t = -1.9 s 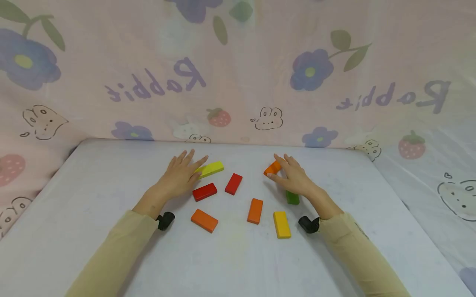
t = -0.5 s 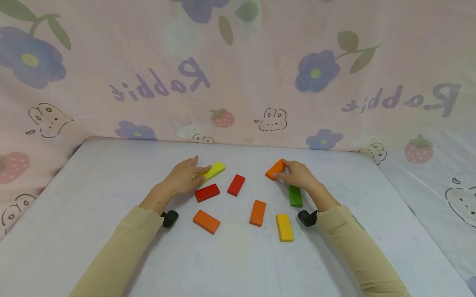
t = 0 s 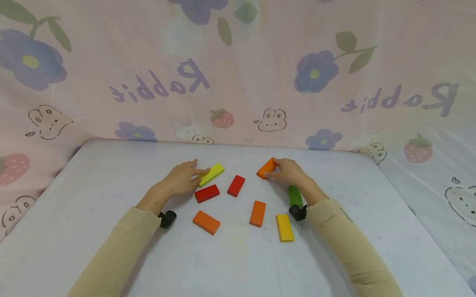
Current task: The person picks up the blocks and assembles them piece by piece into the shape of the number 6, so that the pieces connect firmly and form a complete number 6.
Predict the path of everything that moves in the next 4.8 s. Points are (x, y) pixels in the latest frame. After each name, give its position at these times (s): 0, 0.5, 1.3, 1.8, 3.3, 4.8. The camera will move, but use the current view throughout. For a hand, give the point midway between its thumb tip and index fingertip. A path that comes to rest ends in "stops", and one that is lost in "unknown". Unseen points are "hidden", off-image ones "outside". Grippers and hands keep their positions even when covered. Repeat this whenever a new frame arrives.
orange block: (267, 168) (258, 166) (245, 162) (239, 161) (225, 158) (226, 157)
right hand: (273, 167) (264, 165) (252, 166) (244, 165) (229, 161) (239, 181)

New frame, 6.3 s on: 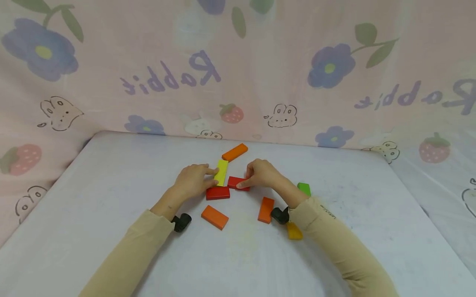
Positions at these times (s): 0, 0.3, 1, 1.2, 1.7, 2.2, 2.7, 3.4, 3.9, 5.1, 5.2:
orange block: (266, 210) (266, 210) (266, 210) (266, 210) (266, 210) (266, 210) (265, 210) (264, 210) (263, 209) (260, 189) (260, 188)
right hand: (246, 185) (243, 184) (242, 183) (241, 182) (251, 186) (264, 201) (269, 205) (265, 211) (262, 213) (262, 191) (261, 190)

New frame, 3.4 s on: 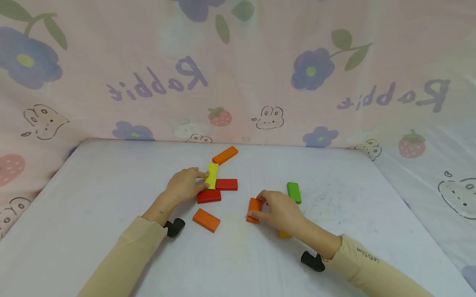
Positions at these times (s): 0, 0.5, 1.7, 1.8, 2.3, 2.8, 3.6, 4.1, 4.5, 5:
orange block: (254, 210) (253, 209) (250, 189) stops
right hand: (255, 210) (252, 213) (252, 191) (251, 190) (251, 189) (269, 187) (295, 189) (297, 191) (297, 191) (293, 191)

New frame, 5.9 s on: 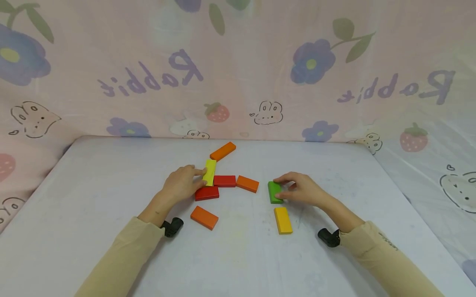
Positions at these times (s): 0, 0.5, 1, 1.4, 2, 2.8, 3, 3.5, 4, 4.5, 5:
green block: (275, 192) (270, 196) (264, 202) (261, 203) stops
left hand: (206, 178) (207, 178) (207, 178) (207, 178) (206, 177) (207, 178) (206, 178) (206, 177) (217, 181) (232, 193) (245, 209)
right hand: (278, 191) (272, 195) (266, 200) (264, 201) (262, 198) (258, 194) stops

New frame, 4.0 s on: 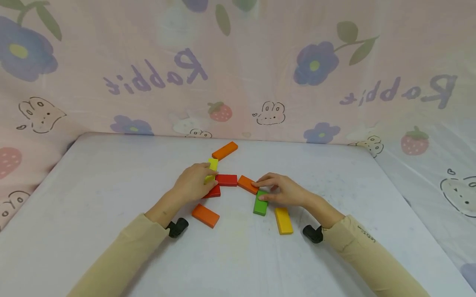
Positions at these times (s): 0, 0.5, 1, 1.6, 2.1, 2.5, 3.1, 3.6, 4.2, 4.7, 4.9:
golden yellow block: (284, 220) (284, 220) (284, 220) (284, 220) (284, 220) (284, 221) (281, 223) (267, 235) (258, 235) (250, 229) (247, 224)
left hand: (218, 180) (234, 191) (247, 207) (264, 228) (275, 234) (281, 231) (284, 232) (268, 238) (257, 239) (247, 232) (244, 228)

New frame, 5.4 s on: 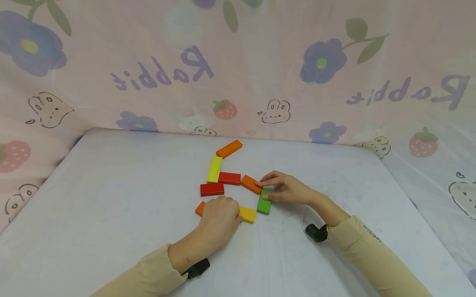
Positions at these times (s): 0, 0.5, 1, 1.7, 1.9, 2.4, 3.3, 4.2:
orange block: (200, 209) (200, 209) hidden hidden hidden (210, 213) (212, 215) (221, 212)
left hand: (242, 220) (243, 213) (241, 213) (243, 218) (242, 217) (218, 209) (211, 210) (221, 208)

